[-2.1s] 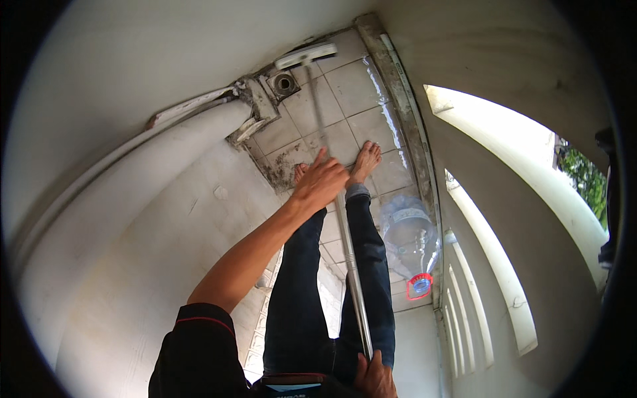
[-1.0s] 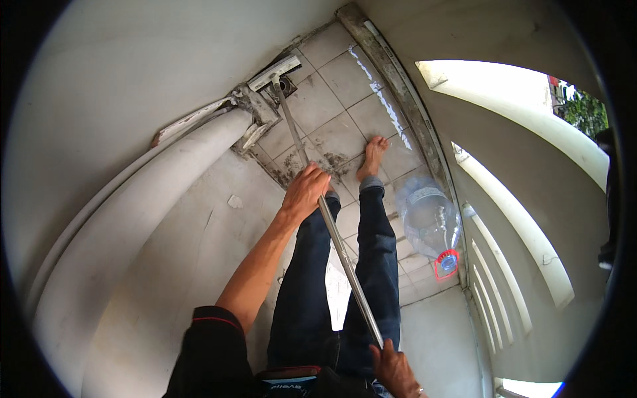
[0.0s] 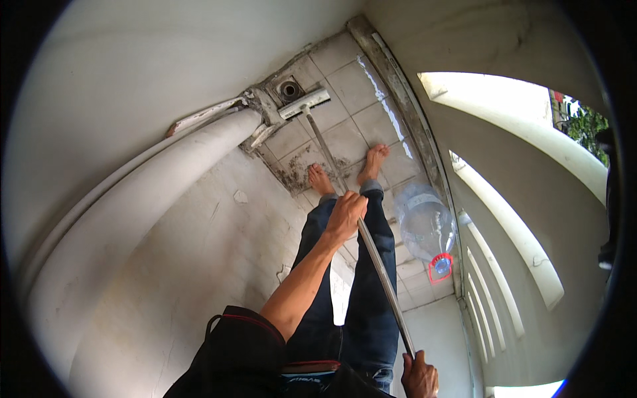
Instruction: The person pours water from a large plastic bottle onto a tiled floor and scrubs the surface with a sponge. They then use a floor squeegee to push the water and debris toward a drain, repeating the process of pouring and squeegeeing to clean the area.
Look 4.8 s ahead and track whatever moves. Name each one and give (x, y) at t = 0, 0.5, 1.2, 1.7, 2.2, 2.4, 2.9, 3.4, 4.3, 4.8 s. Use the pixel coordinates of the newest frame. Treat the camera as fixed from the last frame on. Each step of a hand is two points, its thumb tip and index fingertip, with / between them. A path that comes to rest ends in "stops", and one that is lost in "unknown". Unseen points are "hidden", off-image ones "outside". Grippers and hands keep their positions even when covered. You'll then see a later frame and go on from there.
long-handled floor squeegee brush: (364, 231) (351, 213) (388, 224) (402, 249) (366, 259) (378, 270) (361, 257) (387, 262) (382, 134) (395, 147)
left hand: (359, 199)/(358, 201) (350, 186)/(349, 187) (388, 207)/(387, 207) (400, 230)/(399, 231) (364, 240)/(363, 239) (372, 247)/(371, 249) (357, 235)/(355, 236) (365, 231)/(363, 232) (373, 135)/(364, 132) (366, 143)/(361, 144)
right hand: (404, 352)/(412, 351) (396, 344)/(406, 347) (419, 356)/(423, 355) (434, 360)/(439, 361) (412, 351)/(422, 356) (418, 359)/(428, 363) (400, 346)/(410, 348) (490, 330)/(502, 327) (554, 205)/(565, 159) unknown

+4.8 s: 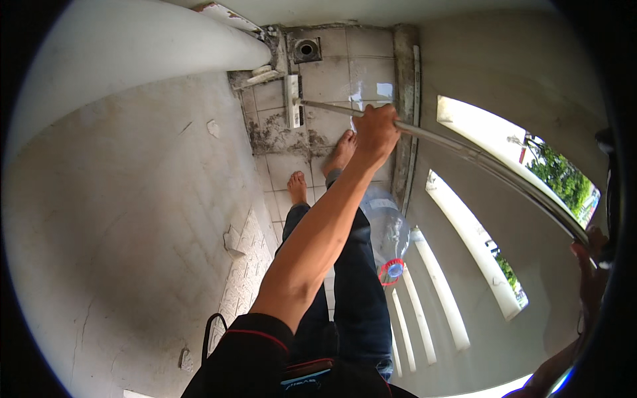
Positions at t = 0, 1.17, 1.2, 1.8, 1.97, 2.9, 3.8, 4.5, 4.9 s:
long-handled floor squeegee brush: (438, 139) (328, 192) (328, 183) (335, 278) (329, 307) (345, 341) (352, 343) (341, 316) (341, 316)
left hand: (390, 126)/(387, 125) (363, 201)/(360, 197) (366, 198)/(362, 194) (361, 302)/(353, 299) (354, 323)/(348, 319) (344, 336)/(344, 330) (347, 338)/(345, 332) (327, 323)/(326, 319) (321, 284)/(323, 281)
right hand: (579, 260)/(591, 239) (357, 335)/(361, 330) (358, 333)/(363, 326) (400, 396)/(408, 389) outside outside outside (386, 373)/(392, 371) (384, 280)/(391, 275)

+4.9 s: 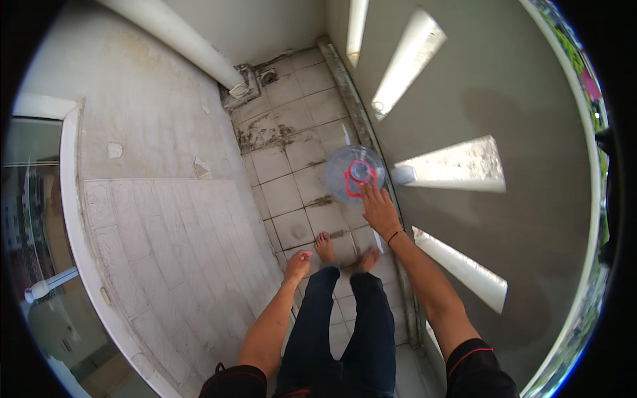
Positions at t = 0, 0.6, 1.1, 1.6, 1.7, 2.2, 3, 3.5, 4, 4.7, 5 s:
large clear plastic bottle with red handle: (355, 174) (328, 190) (316, 275) (320, 275) (322, 267) (329, 221) (292, 149) (303, 189) (308, 244) (255, 160) (251, 112)
left hand: (307, 257)/(310, 255) (318, 251)/(320, 247) (293, 328)/(302, 316) (300, 333)/(310, 324) (300, 325)/(310, 317) (288, 269)/(310, 267) (233, 193)/(265, 176) (259, 241)/(277, 235) (286, 310)/(290, 297) (204, 187)/(222, 191) (213, 92)/(220, 111)
right hand: (367, 208)/(366, 190) (333, 218)/(329, 206) (318, 230)/(316, 222) (306, 213)/(305, 201) (307, 207)/(307, 195) (325, 156)/(327, 154) (276, 97)/(278, 100) (302, 121)/(300, 123) (299, 163)/(304, 153) (265, 92)/(263, 97) (262, 68)/(258, 73)

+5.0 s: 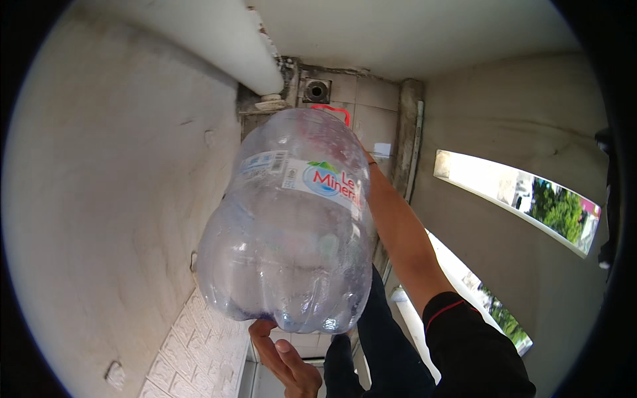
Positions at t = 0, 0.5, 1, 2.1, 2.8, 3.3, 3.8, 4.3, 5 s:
large clear plastic bottle with red handle: (291, 219) (281, 231) (338, 213) (374, 165) (374, 166) (374, 164) (377, 159) (380, 157) (406, 237)
white square drain cover: (271, 102) (271, 102) (271, 102) (312, 100) (309, 114) (309, 114) (310, 113) (314, 87) hidden
left hand: (278, 339)/(269, 318) (237, 328)/(232, 315) (258, 249)/(261, 246) (301, 98)/(301, 94) (297, 72)/(297, 70) (305, 82)/(310, 82) (310, 122)/(321, 94) (312, 107)/(316, 87) (334, 178)/(343, 168)
right hand: (331, 122)/(318, 119) (338, 132)/(334, 125) (382, 238)/(396, 218) (380, 219)/(398, 209) (383, 219)/(400, 203) (384, 219)/(407, 201) (383, 210)/(394, 204) (373, 204)/(387, 202) (384, 262)/(395, 257)

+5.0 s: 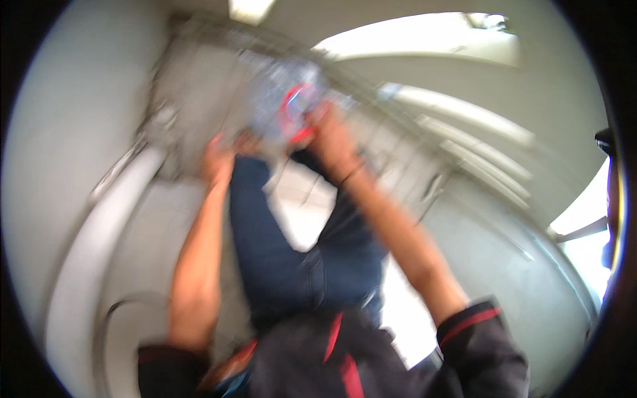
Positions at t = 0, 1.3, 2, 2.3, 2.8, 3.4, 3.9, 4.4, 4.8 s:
large clear plastic bottle with red handle: (287, 101) (462, 209) (482, 218) (479, 209) (482, 210) (468, 208) (476, 204) (474, 194) (467, 191)
white-framed glass door: hidden (467, 317) (467, 317) (467, 317) (430, 348) (446, 343) (445, 335) (453, 333) (445, 334)
left hand: (219, 150)/(215, 138) (459, 222)/(454, 214) (486, 216)/(484, 209) (486, 205)/(482, 201) (485, 208)/(483, 205) (474, 203)/(472, 197) (480, 202)/(477, 195) (477, 192)/(473, 188) (470, 192)/(467, 186)

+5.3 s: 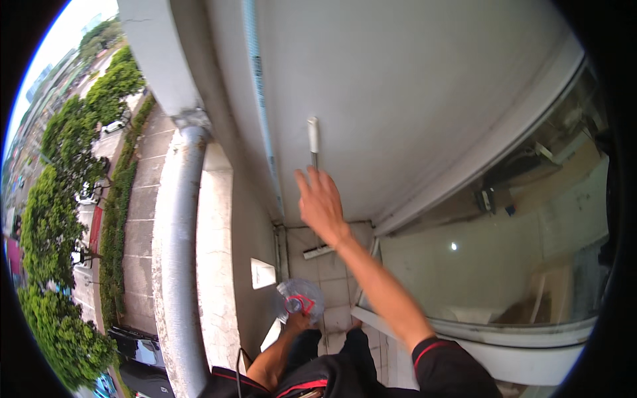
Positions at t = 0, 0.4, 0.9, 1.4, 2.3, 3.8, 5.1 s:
long-handled floor squeegee brush: (315, 161) (345, 226) (364, 322) (384, 359) (414, 391) (434, 260) (368, 319)
large clear plastic bottle with red handle: (300, 301) (299, 302) (303, 323) (309, 358) (310, 349) (388, 282) (368, 264)
left hand: (310, 312)/(307, 315) (307, 314)/(304, 315) (307, 335)/(306, 337) (301, 355)/(304, 359) (304, 349)/(300, 352) (371, 300)/(367, 308) (343, 267)/(338, 271)
right hand: (309, 192)/(303, 175) (346, 226)/(349, 226) (372, 332)/(373, 332) (395, 367)/(399, 367) (422, 397)/outside (426, 264)/(428, 267) (336, 358)/(342, 358)

